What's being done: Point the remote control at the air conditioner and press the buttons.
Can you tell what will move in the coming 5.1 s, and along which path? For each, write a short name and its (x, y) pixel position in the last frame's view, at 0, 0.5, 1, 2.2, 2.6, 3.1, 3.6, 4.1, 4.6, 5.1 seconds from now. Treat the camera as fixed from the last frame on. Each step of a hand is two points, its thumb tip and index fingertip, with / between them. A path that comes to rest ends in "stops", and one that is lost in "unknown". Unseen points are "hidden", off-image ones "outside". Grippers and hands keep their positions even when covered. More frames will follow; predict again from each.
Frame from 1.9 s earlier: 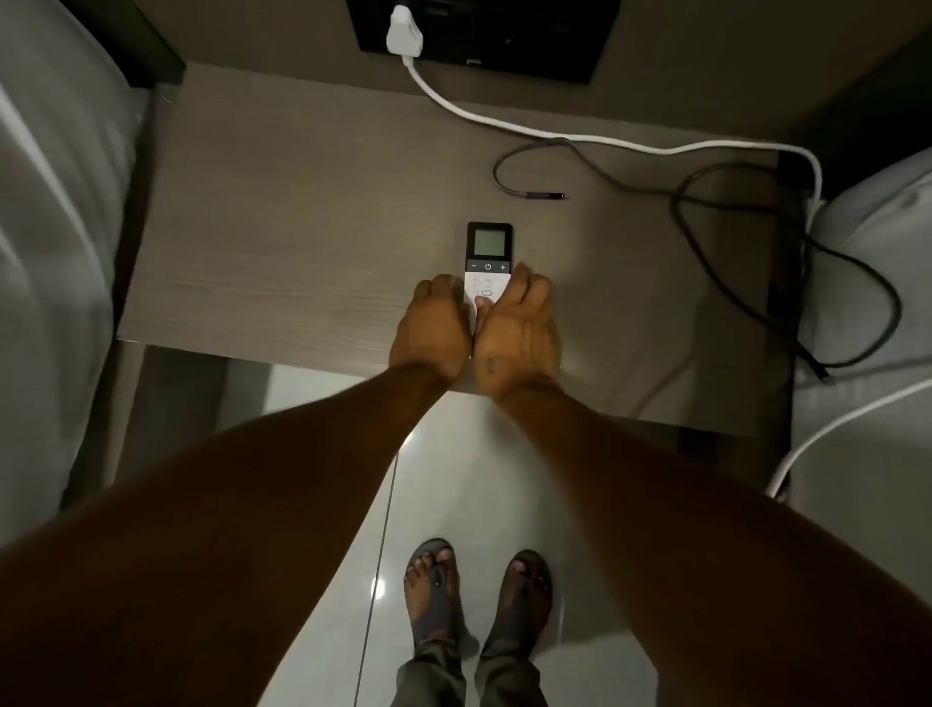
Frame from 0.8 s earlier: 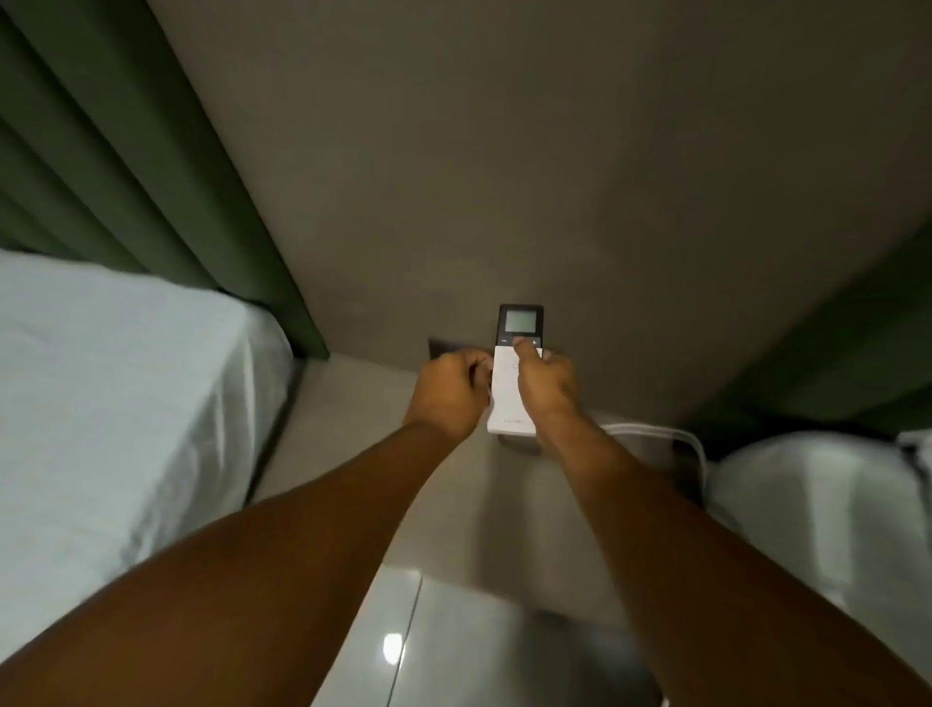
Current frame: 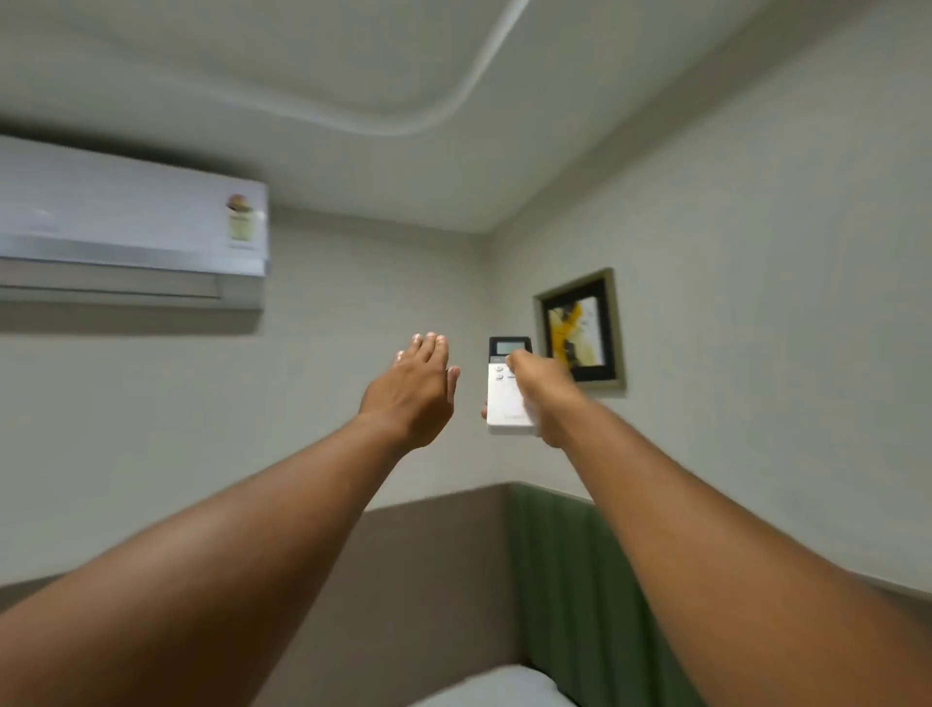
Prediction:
white and black air conditioner remote: (511, 383) outside outside (36, 414) (35, 415) (12, 396) (4, 390) outside outside outside
left hand: (442, 361)/(427, 329) outside outside outside outside outside outside outside outside outside
right hand: (502, 368)/(494, 380) outside outside (23, 393)/(15, 406) (20, 393)/(25, 411) (8, 376)/outside outside outside outside outside

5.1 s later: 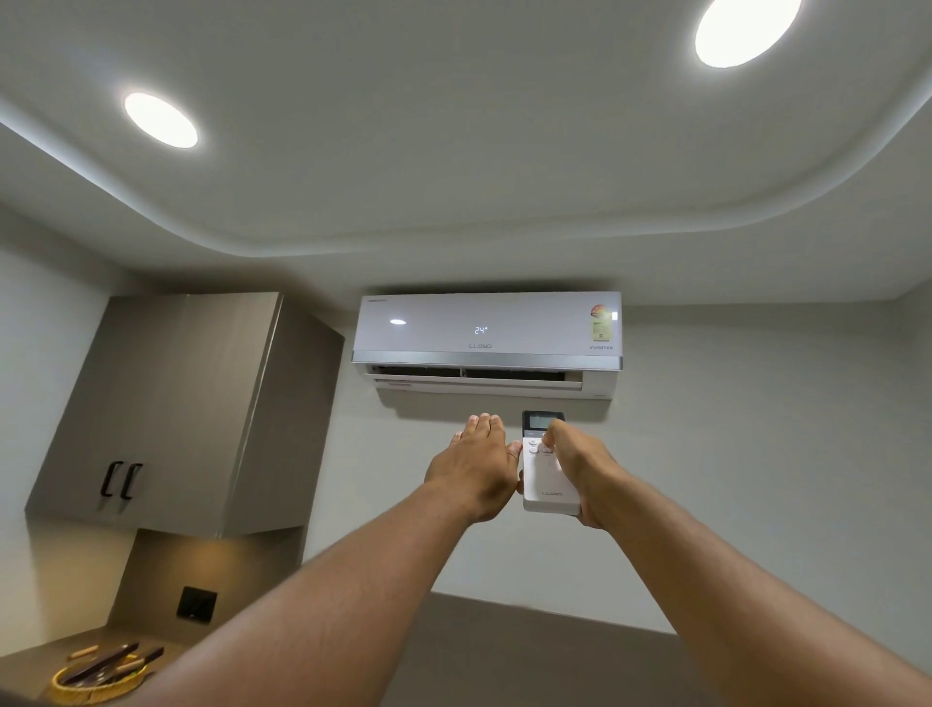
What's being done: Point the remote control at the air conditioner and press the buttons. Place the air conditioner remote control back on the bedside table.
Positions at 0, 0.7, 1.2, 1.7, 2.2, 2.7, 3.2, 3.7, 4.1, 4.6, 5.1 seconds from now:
white and black air conditioner remote: (548, 461) (545, 464) (553, 463) (548, 468) (542, 467) (546, 467) (545, 474) (541, 473) (545, 474) (770, 529) outside
left hand: (513, 442)/(493, 414) (508, 447)/(490, 419) (500, 446)/(483, 417) (494, 448)/(479, 418) (496, 456)/(480, 424) (499, 458)/(485, 424) (499, 459)/(484, 427) (496, 458)/(482, 425) (500, 457)/(485, 426) (694, 511)/(668, 477) outside
right hand: (543, 446)/(539, 452) (543, 452)/(538, 459) (551, 453)/(545, 461) (546, 457)/(539, 465) (538, 454)/(532, 462) (542, 454)/(540, 463) (542, 462)/(537, 469) (539, 462)/(534, 468) (524, 456)/(533, 467) (722, 513)/(746, 517) outside

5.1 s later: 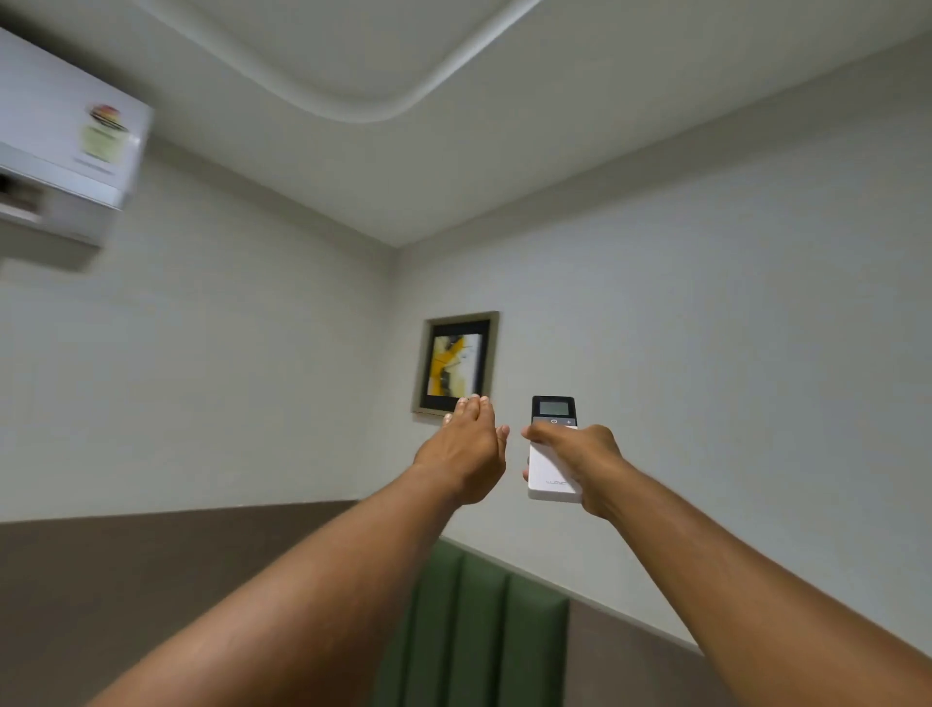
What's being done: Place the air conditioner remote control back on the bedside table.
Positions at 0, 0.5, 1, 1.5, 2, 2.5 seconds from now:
white and black air conditioner remote: (555, 448) (898, 492) outside outside outside outside
left hand: (515, 424)/(495, 395) (807, 457)/(770, 424) outside/(909, 498) outside outside outside
right hand: (527, 432)/(553, 437) (839, 472)/(874, 482) outside outside outside outside

